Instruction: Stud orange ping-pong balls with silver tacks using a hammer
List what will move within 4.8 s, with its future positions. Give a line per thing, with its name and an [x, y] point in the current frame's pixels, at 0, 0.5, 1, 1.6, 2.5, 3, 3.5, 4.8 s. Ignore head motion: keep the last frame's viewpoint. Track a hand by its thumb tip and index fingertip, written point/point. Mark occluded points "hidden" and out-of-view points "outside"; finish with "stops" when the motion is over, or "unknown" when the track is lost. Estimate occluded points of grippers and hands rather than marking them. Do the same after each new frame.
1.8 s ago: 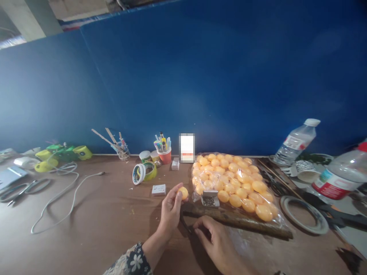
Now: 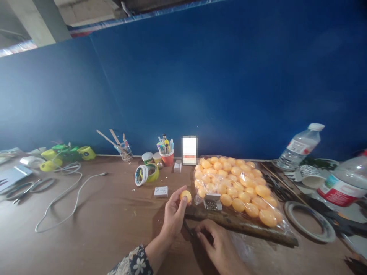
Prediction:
orange ping-pong ball: [186, 197] [187, 197] [187, 198] [188, 197] [188, 197] [189, 198] [186, 190] [191, 175]
left hand: [186, 196]/[186, 188] [187, 196]/[186, 188] [189, 199]/[188, 191] [191, 200]/[188, 192] [192, 201]/[189, 193] [190, 199]/[188, 191] [187, 190]/[187, 184] [164, 166]/[164, 159]

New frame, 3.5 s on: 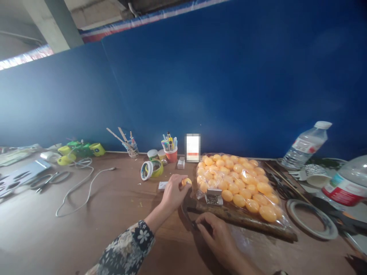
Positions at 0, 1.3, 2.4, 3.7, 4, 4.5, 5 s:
orange ping-pong ball: [187, 183] [193, 168] stops
silver tack-studded ball: [165, 162] [164, 160] [185, 172] [180, 172] [178, 170] [176, 171] [176, 172]
left hand: [189, 185]/[189, 179] [168, 162]/[168, 155] [188, 178]/[184, 164] [184, 176]/[181, 165] [182, 173]/[178, 163] [177, 171]/[176, 164] [172, 169]/[175, 170]

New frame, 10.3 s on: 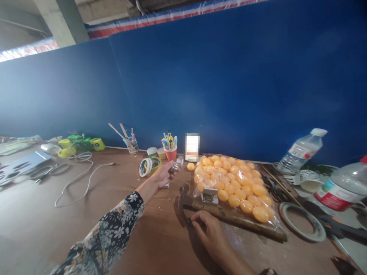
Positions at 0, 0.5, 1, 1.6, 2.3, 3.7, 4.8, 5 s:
silver tack-studded ball: [175, 167] [173, 171] [177, 169] [182, 171] [181, 170] [196, 182] [206, 185] [201, 181]
left hand: [174, 162]/[177, 165] [169, 160]/[176, 169] [172, 160]/[181, 166] [181, 161]/[185, 167] [178, 159]/[188, 166] [191, 165]/[202, 178] [201, 168]/[210, 183] [195, 166]/[204, 179]
right hand: [196, 223]/[192, 225] [196, 223]/[192, 225] [197, 223]/[192, 224] [196, 222]/[192, 224] [197, 222]/[192, 223] [211, 195]/[210, 197] [211, 187]/[211, 193] [213, 191]/[212, 193]

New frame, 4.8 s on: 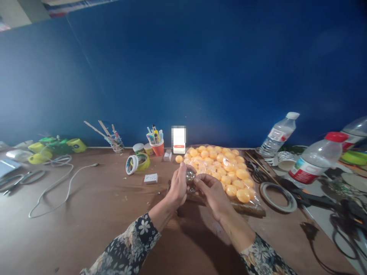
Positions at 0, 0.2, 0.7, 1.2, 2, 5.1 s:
silver tack-studded ball: [190, 176] [186, 173] [155, 158] [156, 161] stops
left hand: [184, 160]/[194, 173] [178, 159]/[189, 170] [160, 160]/[158, 155] [155, 156]/[154, 152] [165, 158]/[165, 155] unknown
right hand: [193, 178]/[195, 183] [196, 181]/[196, 183] [193, 192]/[192, 192] [194, 192]/[192, 193] [193, 192]/[192, 193] [188, 201]/[190, 203]

